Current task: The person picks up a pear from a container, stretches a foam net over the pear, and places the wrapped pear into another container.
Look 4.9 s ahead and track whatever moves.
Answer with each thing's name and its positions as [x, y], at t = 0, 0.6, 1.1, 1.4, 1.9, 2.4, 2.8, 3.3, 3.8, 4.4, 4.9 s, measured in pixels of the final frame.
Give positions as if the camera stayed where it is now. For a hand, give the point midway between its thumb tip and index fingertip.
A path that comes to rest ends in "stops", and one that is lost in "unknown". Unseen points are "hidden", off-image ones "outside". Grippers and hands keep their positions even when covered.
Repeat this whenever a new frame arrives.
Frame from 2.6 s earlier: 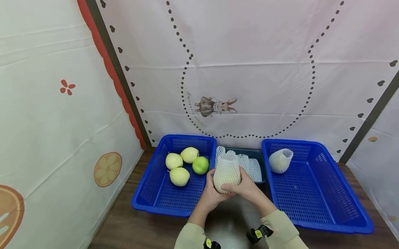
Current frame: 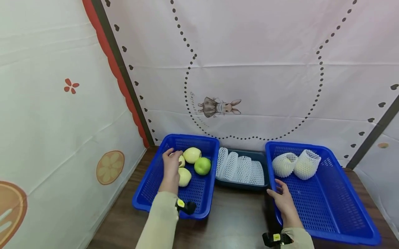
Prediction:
pale yellow pear: [183, 177] [183, 177] [182, 170] [190, 165] [210, 168] [229, 176] [239, 184] [240, 197] [242, 200] stops

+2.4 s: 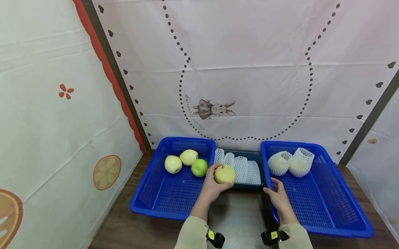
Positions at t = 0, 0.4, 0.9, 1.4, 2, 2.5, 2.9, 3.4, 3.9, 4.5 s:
pale yellow pear: [225, 176] [236, 184] [237, 197] [239, 199] stops
white foam net sleeve: [241, 169] [241, 169] [241, 169] [241, 169] [241, 169] [241, 169] [241, 166] [240, 158] [229, 179] [227, 175]
left hand: [218, 172] [229, 181] [232, 194] [233, 197] [201, 185] [201, 189] [201, 189] [205, 173] [221, 167] [208, 165]

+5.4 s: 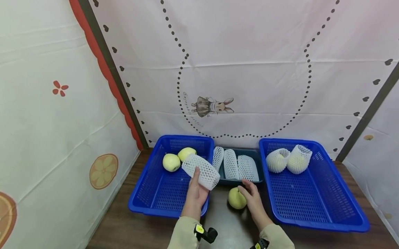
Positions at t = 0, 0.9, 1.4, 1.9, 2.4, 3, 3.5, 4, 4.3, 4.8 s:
pale yellow pear: [238, 198] [229, 196] [226, 189] [223, 180] [223, 177] [221, 175] [219, 172] [221, 173] [231, 170] [287, 169]
white foam net sleeve: [201, 172] [203, 171] [208, 169] [214, 168] [218, 169] [219, 169] [218, 167] [220, 168] [233, 165] [286, 165]
left hand: [191, 164] [193, 164] [201, 167] [209, 170] [211, 171] [211, 172] [209, 171] [212, 173] [213, 171] [211, 169]
right hand: [232, 182] [223, 191] [221, 184] [221, 173] [220, 172] [222, 174] [221, 175] [218, 168] [226, 162] [278, 163]

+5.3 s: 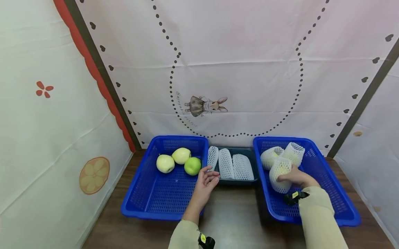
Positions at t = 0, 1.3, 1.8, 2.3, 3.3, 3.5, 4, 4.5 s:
pale yellow pear: [165, 163] [165, 163] [165, 163] [166, 165] [170, 167] [175, 161] [192, 170] [220, 176]
left hand: [206, 171] [207, 172] [207, 172] [155, 152] [164, 162] [169, 157] [184, 163] [212, 171]
right hand: [272, 173] [269, 170] [252, 177] stops

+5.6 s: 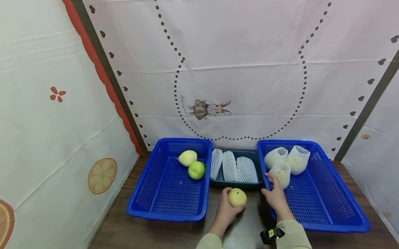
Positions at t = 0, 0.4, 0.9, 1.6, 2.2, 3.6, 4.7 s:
pale yellow pear: [237, 199] [237, 200] [237, 200] [237, 200] [237, 200] [236, 199] [229, 195]
white foam net sleeve: [229, 166] [229, 166] [229, 166] [229, 161] [225, 161] [200, 174] [199, 174]
left hand: [229, 196] [227, 186] [199, 191] [199, 191] [200, 181] [192, 166] [189, 166]

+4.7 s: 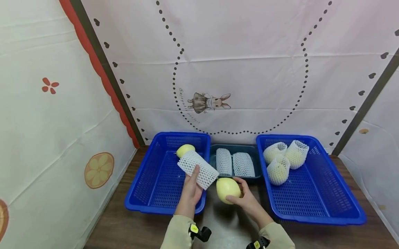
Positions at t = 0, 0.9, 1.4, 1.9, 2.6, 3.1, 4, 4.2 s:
pale yellow pear: [228, 190] [226, 185] [232, 181] [224, 180] [221, 178] [220, 176] [220, 172] [221, 172]
white foam net sleeve: [198, 169] [206, 166] [210, 164] [211, 165] [219, 169] [220, 167] stops
left hand: [188, 161] [197, 164] [200, 166] [202, 166] [211, 173] stops
right hand: [222, 185] [221, 180] [229, 174] [221, 174] [218, 169] [220, 171] stops

